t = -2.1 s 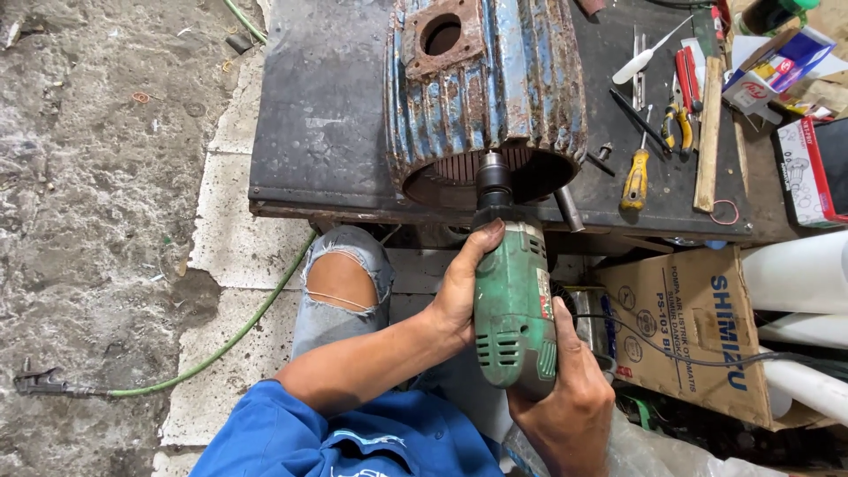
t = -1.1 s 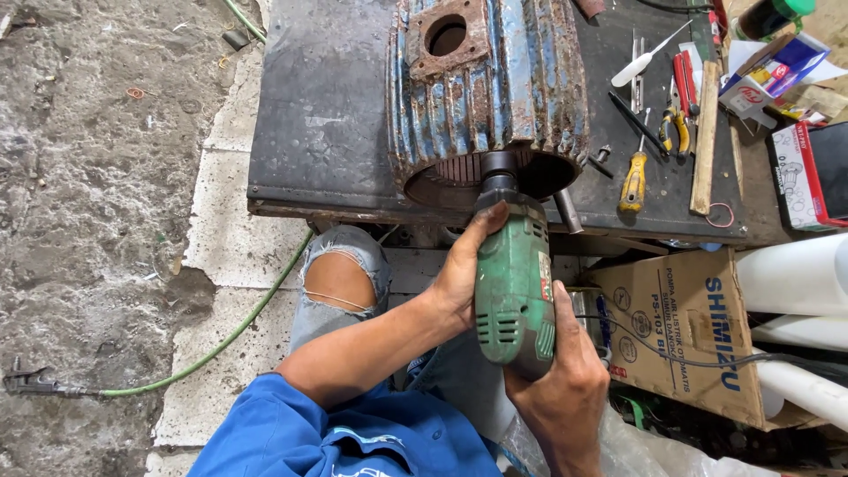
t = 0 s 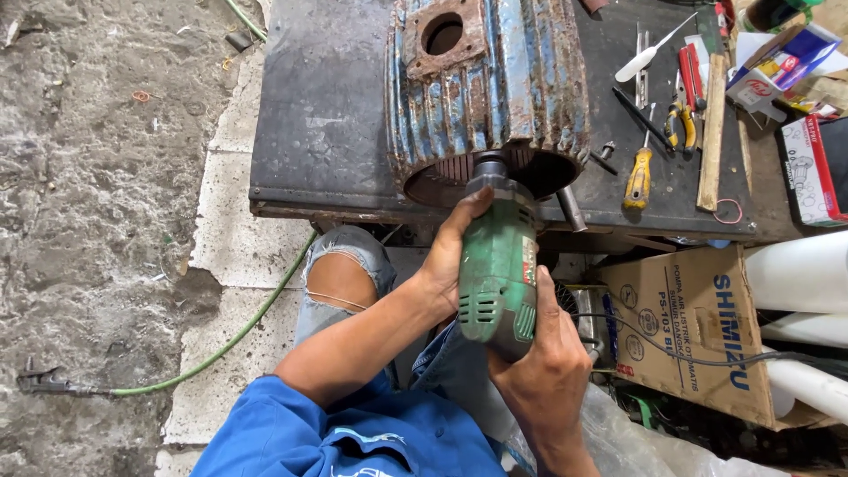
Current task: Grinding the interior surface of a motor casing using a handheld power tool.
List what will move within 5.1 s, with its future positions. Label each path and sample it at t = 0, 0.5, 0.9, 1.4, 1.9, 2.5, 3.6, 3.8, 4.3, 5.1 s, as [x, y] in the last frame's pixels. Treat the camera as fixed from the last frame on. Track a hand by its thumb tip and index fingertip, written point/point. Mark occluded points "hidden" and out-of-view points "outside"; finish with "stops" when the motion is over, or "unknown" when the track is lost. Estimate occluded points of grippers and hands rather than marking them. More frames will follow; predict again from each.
left hand: [489, 195]/[521, 212] [492, 190]/[527, 209] [492, 191]/[524, 211] [489, 194]/[521, 212] [490, 188]/[525, 205] [482, 202]/[519, 228] [495, 202]/[530, 228] [480, 200]/[511, 217] [477, 204]/[509, 218] [489, 210]/[516, 227]
right hand: [487, 333]/[549, 270] [492, 336]/[552, 266] [489, 335]/[551, 268] [486, 336]/[550, 269] [492, 329]/[553, 263] [482, 344]/[545, 279] [493, 342]/[555, 277] [485, 343]/[542, 272] [494, 344]/[543, 270] [500, 345]/[555, 273]

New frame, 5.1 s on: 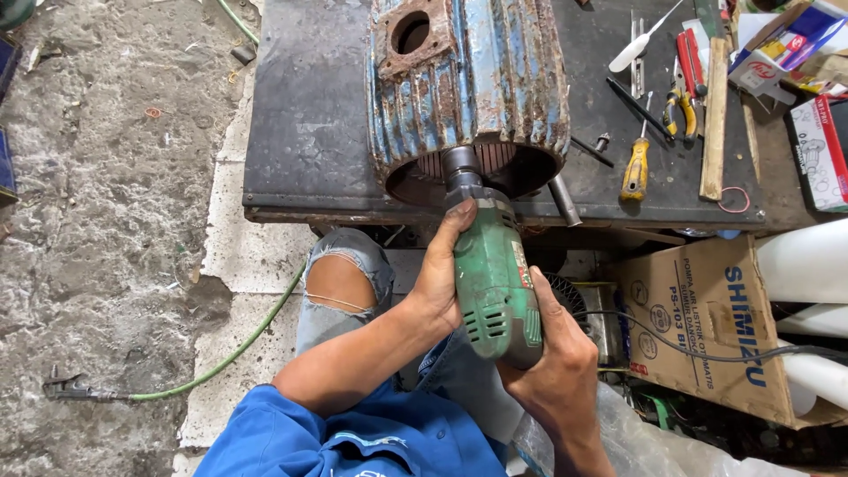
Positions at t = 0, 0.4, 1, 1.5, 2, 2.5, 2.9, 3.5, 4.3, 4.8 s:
green electric drill: [493, 268] [488, 275] [492, 271] [489, 268] [492, 262] [493, 264] [492, 257] [484, 251] stops
left hand: [470, 204]/[501, 221] [464, 215]/[492, 230] [472, 210]/[500, 224] [470, 203]/[499, 221] [475, 194]/[504, 210] [475, 198]/[506, 213] [479, 188]/[510, 205] [467, 184]/[497, 196] [471, 179]/[505, 197] [474, 178]/[509, 194]
right hand: [488, 341]/[540, 266] [499, 346]/[533, 275] [490, 345]/[541, 272] [479, 344]/[537, 268] [487, 335]/[540, 264] [485, 340]/[541, 266] [489, 332]/[543, 261] [482, 328]/[534, 256] stops

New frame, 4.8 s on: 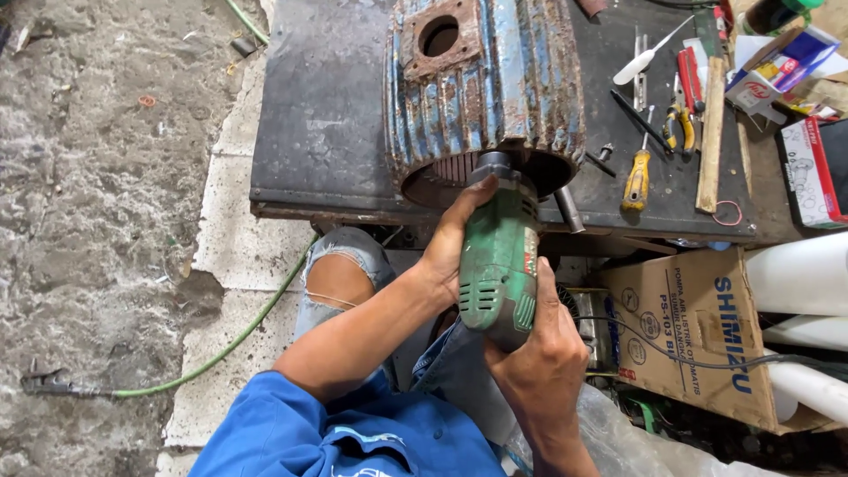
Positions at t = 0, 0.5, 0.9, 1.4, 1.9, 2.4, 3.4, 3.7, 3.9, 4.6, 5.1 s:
green electric drill: [498, 252] [491, 252] [493, 253] [494, 258] [490, 264] [485, 260] [503, 251] [499, 249] [494, 252] [504, 274] [505, 283]
left hand: [491, 183]/[522, 199] [481, 184]/[515, 204] [485, 187]/[516, 202] [484, 195]/[511, 208] [483, 196]/[514, 215] [472, 195]/[503, 210] [490, 187]/[517, 204] [488, 184]/[513, 206] [477, 186]/[504, 204] [490, 210]/[515, 224] [494, 217]/[525, 239]
right hand: [491, 330]/[549, 260] [481, 331]/[544, 261] [484, 331]/[546, 263] [477, 334]/[544, 266] [485, 343]/[542, 273] [473, 337]/[533, 265] [494, 329]/[548, 255] [493, 326]/[544, 250] [489, 326]/[538, 248] [495, 351]/[550, 275] [498, 365]/[558, 291]

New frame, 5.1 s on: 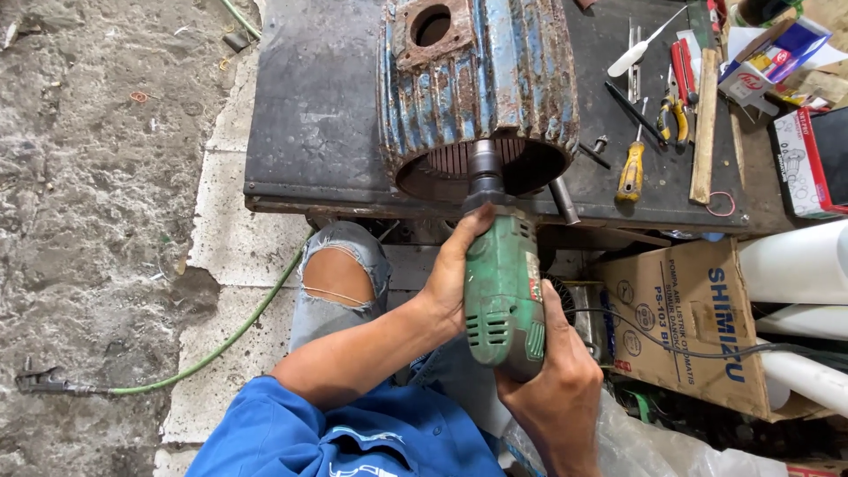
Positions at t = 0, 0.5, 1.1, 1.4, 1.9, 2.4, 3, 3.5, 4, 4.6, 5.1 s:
green electric drill: [502, 276] [500, 280] [504, 283] [506, 280] [498, 262] [503, 260] [499, 258] [496, 260] [498, 252] [497, 249] [496, 256]
left hand: [490, 210]/[522, 233] [488, 214]/[520, 236] [494, 216]/[528, 241] [496, 214]/[529, 240] [488, 196]/[518, 217] [492, 195]/[522, 214] [491, 194]/[520, 212] [487, 191]/[513, 210] [491, 187]/[519, 206] [486, 183]/[517, 202] [489, 190]/[526, 214]
right hand: [496, 358]/[555, 284] [493, 358]/[551, 290] [496, 362]/[557, 295] [495, 356]/[557, 292] [490, 338]/[548, 269] [493, 337]/[552, 269] [494, 334]/[548, 265] [491, 335]/[545, 262] [487, 323]/[549, 258] [484, 320]/[546, 257] [486, 325]/[548, 266]

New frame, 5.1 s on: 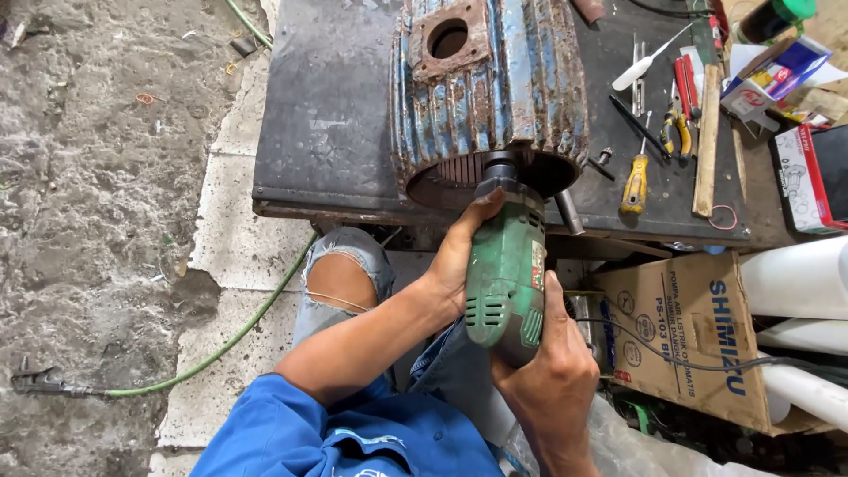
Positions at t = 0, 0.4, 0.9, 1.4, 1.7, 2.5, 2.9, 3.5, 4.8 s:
left hand: [500, 196]/[534, 221] [488, 205]/[513, 219] [488, 199]/[512, 215] [499, 214]/[521, 231] [489, 214]/[512, 228] [488, 211]/[505, 222] [497, 218]/[507, 226] [495, 206]/[505, 215] [498, 205]/[507, 212]
right hand: [492, 331]/[557, 273] [488, 344]/[543, 274] [487, 338]/[544, 267] [497, 355]/[555, 281] [493, 351]/[547, 277] [503, 342]/[547, 269] [506, 346]/[553, 276] [506, 342]/[549, 267] [505, 338]/[554, 264]

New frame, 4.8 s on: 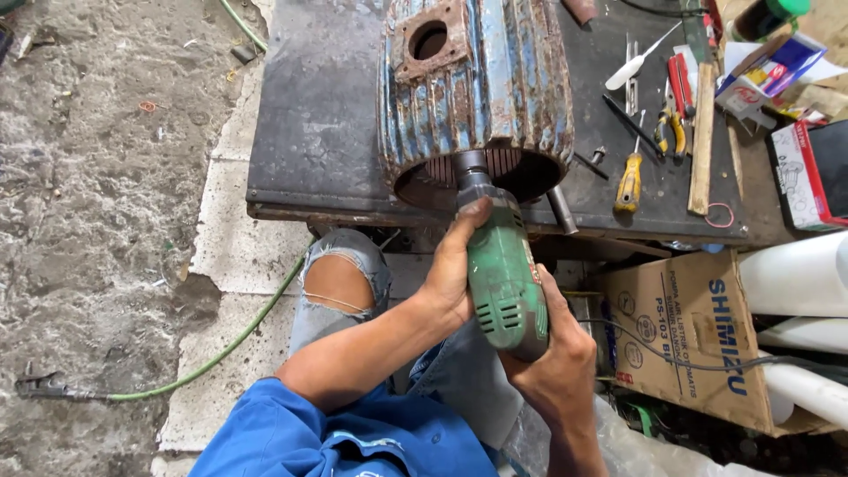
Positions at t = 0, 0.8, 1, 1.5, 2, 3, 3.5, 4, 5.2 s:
green electric drill: [502, 264] [490, 257] [492, 252] [487, 248] [497, 247] [506, 255] [501, 248] stops
left hand: [487, 203]/[497, 210] [472, 194]/[500, 211] [473, 186]/[501, 207] [467, 184]/[490, 198] [477, 188]/[494, 201] [498, 196]/[499, 205] [489, 187]/[495, 198] stops
right hand: [497, 335]/[543, 261] [491, 337]/[534, 255] [488, 329]/[534, 249] [490, 320]/[532, 243] [501, 320]/[539, 245] [504, 324]/[539, 252] [498, 314]/[535, 245] stops

